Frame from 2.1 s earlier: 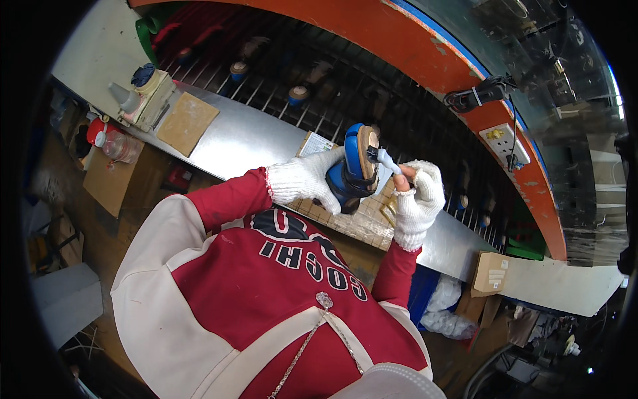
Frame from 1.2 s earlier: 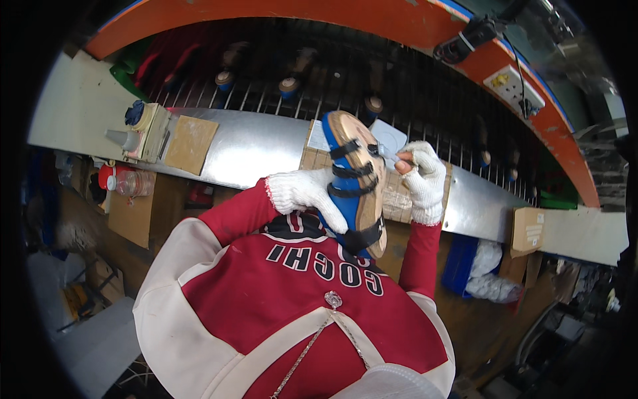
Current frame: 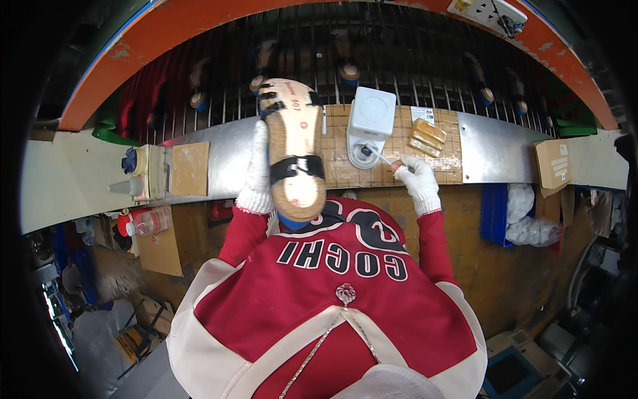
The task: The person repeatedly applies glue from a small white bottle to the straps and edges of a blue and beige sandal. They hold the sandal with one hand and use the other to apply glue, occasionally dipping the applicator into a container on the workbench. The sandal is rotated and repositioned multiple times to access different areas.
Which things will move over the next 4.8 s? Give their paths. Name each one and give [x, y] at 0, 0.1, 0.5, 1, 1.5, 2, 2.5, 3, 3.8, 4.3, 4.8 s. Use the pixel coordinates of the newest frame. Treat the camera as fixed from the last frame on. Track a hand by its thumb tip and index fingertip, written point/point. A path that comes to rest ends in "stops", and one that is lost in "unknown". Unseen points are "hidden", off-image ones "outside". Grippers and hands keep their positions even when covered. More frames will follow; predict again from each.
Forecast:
blue and beige sandal on a last: [293, 152] [307, 148] [326, 147] [312, 144] [305, 147] [311, 148] [323, 146] [312, 145] [305, 133] stops
white glue brush: [381, 157] [384, 141] [361, 115] [341, 87] [340, 90] [353, 101] [370, 99] [350, 125] [349, 134] [347, 147] [358, 164]
left hand: [255, 127]/[294, 123] [270, 119]/[304, 118] [314, 133]/[322, 115] [314, 143]/[310, 120] [301, 139]/[307, 117] [296, 126]/[310, 110] [295, 117]/[319, 109] [292, 123]/[303, 113] [292, 113]/[292, 104] [295, 108]/[293, 96] [292, 103]/[297, 95]
right hand: [393, 167]/[395, 166] [396, 156]/[401, 151] [377, 134]/[385, 126] [360, 108]/[369, 97] [361, 101]/[368, 90] [370, 115]/[375, 100] [384, 122]/[392, 113] [367, 142]/[374, 133] [370, 145]/[376, 133] [372, 154]/[375, 140] [379, 165]/[383, 151]

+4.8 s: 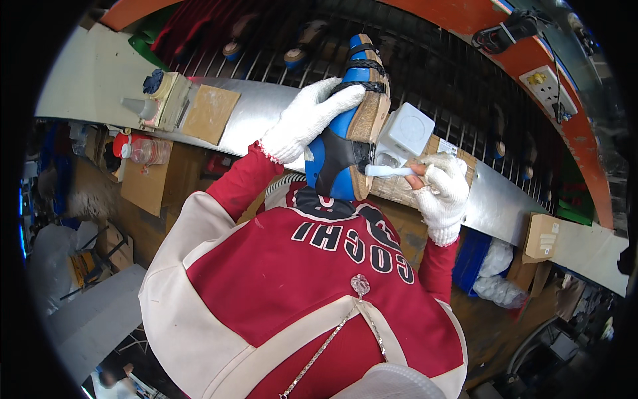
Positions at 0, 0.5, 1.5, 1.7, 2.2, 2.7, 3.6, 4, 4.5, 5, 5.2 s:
blue and beige sandal on a last: [354, 122] [357, 124] [331, 123] [340, 128] [347, 151] [362, 172] [379, 126] [377, 90] [441, 98] [439, 99] [433, 95]
white glue brush: [389, 171] [401, 167] [388, 163] [393, 160] [387, 147] [395, 162] [424, 115] [440, 133] [467, 137] [441, 109] [447, 116]
left hand: [358, 92]/[359, 86] [350, 96]/[352, 91] [331, 88]/[339, 90] [337, 88]/[353, 98] [381, 161]/[384, 137] [364, 150]/[386, 197] [354, 92]/[379, 107] [340, 68]/[358, 70] [351, 74]/[352, 74] [343, 67]/[336, 72] [352, 70]/[346, 74]
right hand: [407, 178]/[416, 168] [411, 184]/[412, 182] [399, 178]/[405, 164] [401, 172]/[408, 159] [399, 158]/[405, 145] [415, 170]/[421, 158] [434, 141]/[444, 143] [421, 143]/[413, 140] [443, 119]/[448, 126] [425, 108]/[440, 112] [456, 114]/[472, 118]

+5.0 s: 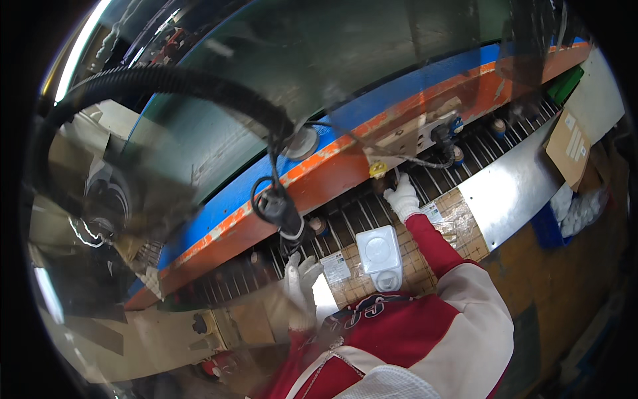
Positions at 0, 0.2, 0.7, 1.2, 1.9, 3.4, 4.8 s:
blue and beige sandal on a last: [383, 182] [364, 185] stops
blue and beige sandal on a last: [455, 155] [455, 155] [455, 159] [384, 283] [254, 359] [309, 386] [322, 386]
white glue brush: [397, 175] [404, 181] [424, 198] [452, 225] [410, 277] [367, 303] [379, 304]
left hand: [289, 270]/[296, 256] [297, 263]/[303, 252] [308, 262]/[310, 251] [371, 298]/[394, 278] [278, 359]/[240, 337] [339, 324]/[322, 331] [344, 320]/[339, 329]
right hand: [386, 190]/[400, 177] [411, 164]/[425, 149] [450, 149]/[458, 140] [441, 271]/[439, 233] [424, 282]/[428, 279] [387, 317]/[388, 309] [409, 310]/[412, 308]

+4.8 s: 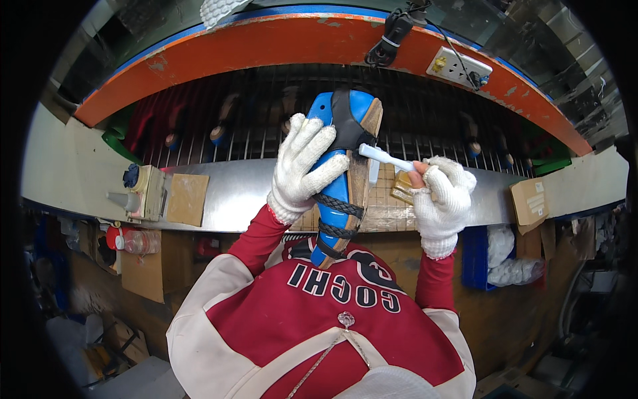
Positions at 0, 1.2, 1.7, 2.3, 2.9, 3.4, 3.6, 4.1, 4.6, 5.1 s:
blue and beige sandal on a last: [341, 175] [322, 168] [299, 160] [292, 158] [296, 158] [297, 159] [299, 160] [304, 161] [320, 168] [320, 173]
white glue brush: [387, 159] [369, 167] [348, 190] [345, 191] [351, 178] [352, 199] [348, 189] [348, 188] [342, 174] [330, 160]
left hand: [335, 174]/[347, 160] [320, 162]/[315, 147] [299, 155]/[292, 139] [293, 150]/[283, 131] [296, 151]/[285, 129] [294, 153]/[284, 128] [295, 153]/[286, 128] [297, 154]/[288, 129] [306, 162]/[302, 145] [328, 217]/[321, 178]
right hand: [409, 177]/[417, 169] [381, 189]/[383, 184] [362, 210]/[363, 208] [359, 205]/[361, 202] [362, 196]/[367, 190] [362, 215]/[365, 210] [361, 208]/[365, 202] [358, 203]/[364, 197] [351, 187]/[357, 180] [342, 169]/[346, 160]

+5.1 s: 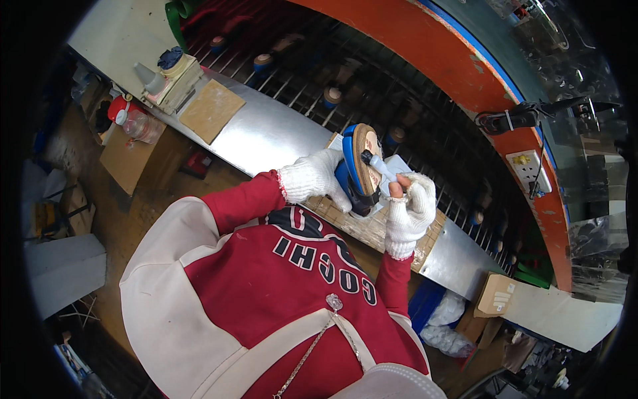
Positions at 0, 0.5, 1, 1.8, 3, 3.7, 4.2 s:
blue and beige sandal on a last: [360, 170] [359, 179] [358, 190] [287, 149] [364, 185] [363, 185] [362, 178]
white glue brush: [383, 169] [387, 182] [389, 194] [369, 213] [410, 160] [415, 169] [407, 165]
left hand: [344, 214]/[356, 173] [341, 228]/[362, 189] [338, 232]/[361, 191] [281, 124]/[313, 136] [359, 200]/[362, 157] [364, 184]/[371, 160] [362, 157]/[373, 156]
right hand: [388, 183]/[397, 178] [395, 192]/[404, 186] [401, 205]/[407, 198] [373, 227]/[378, 226] [415, 184]/[420, 183] [422, 186]/[429, 182] [413, 188]/[416, 185]

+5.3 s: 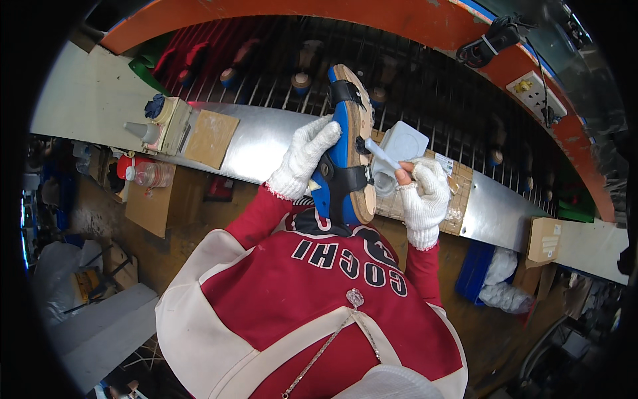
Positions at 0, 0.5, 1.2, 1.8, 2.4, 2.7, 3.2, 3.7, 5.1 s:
blue and beige sandal on a last: [347, 148] [345, 135] [347, 145] [347, 142] [334, 137] [332, 135] [346, 143] [352, 169] [385, 116]
white glue brush: [383, 155] [384, 178] [393, 177] [388, 163] [384, 168] [384, 166] [395, 167] [390, 165] [441, 161]
left hand: [336, 124]/[348, 122] [334, 109]/[346, 109] [340, 124]/[344, 116] [336, 115]/[341, 111] [324, 115]/[333, 110] [322, 112]/[330, 108] [334, 102]/[354, 116] [384, 172]/[394, 144] [339, 140]/[336, 110]
right hand: [393, 173]/[401, 166] [396, 194]/[404, 184] [403, 190]/[408, 183] [401, 181]/[404, 176] [402, 187]/[410, 178] [400, 181]/[408, 172] [402, 181]/[409, 170] [399, 175]/[405, 164] [423, 155]/[416, 141]

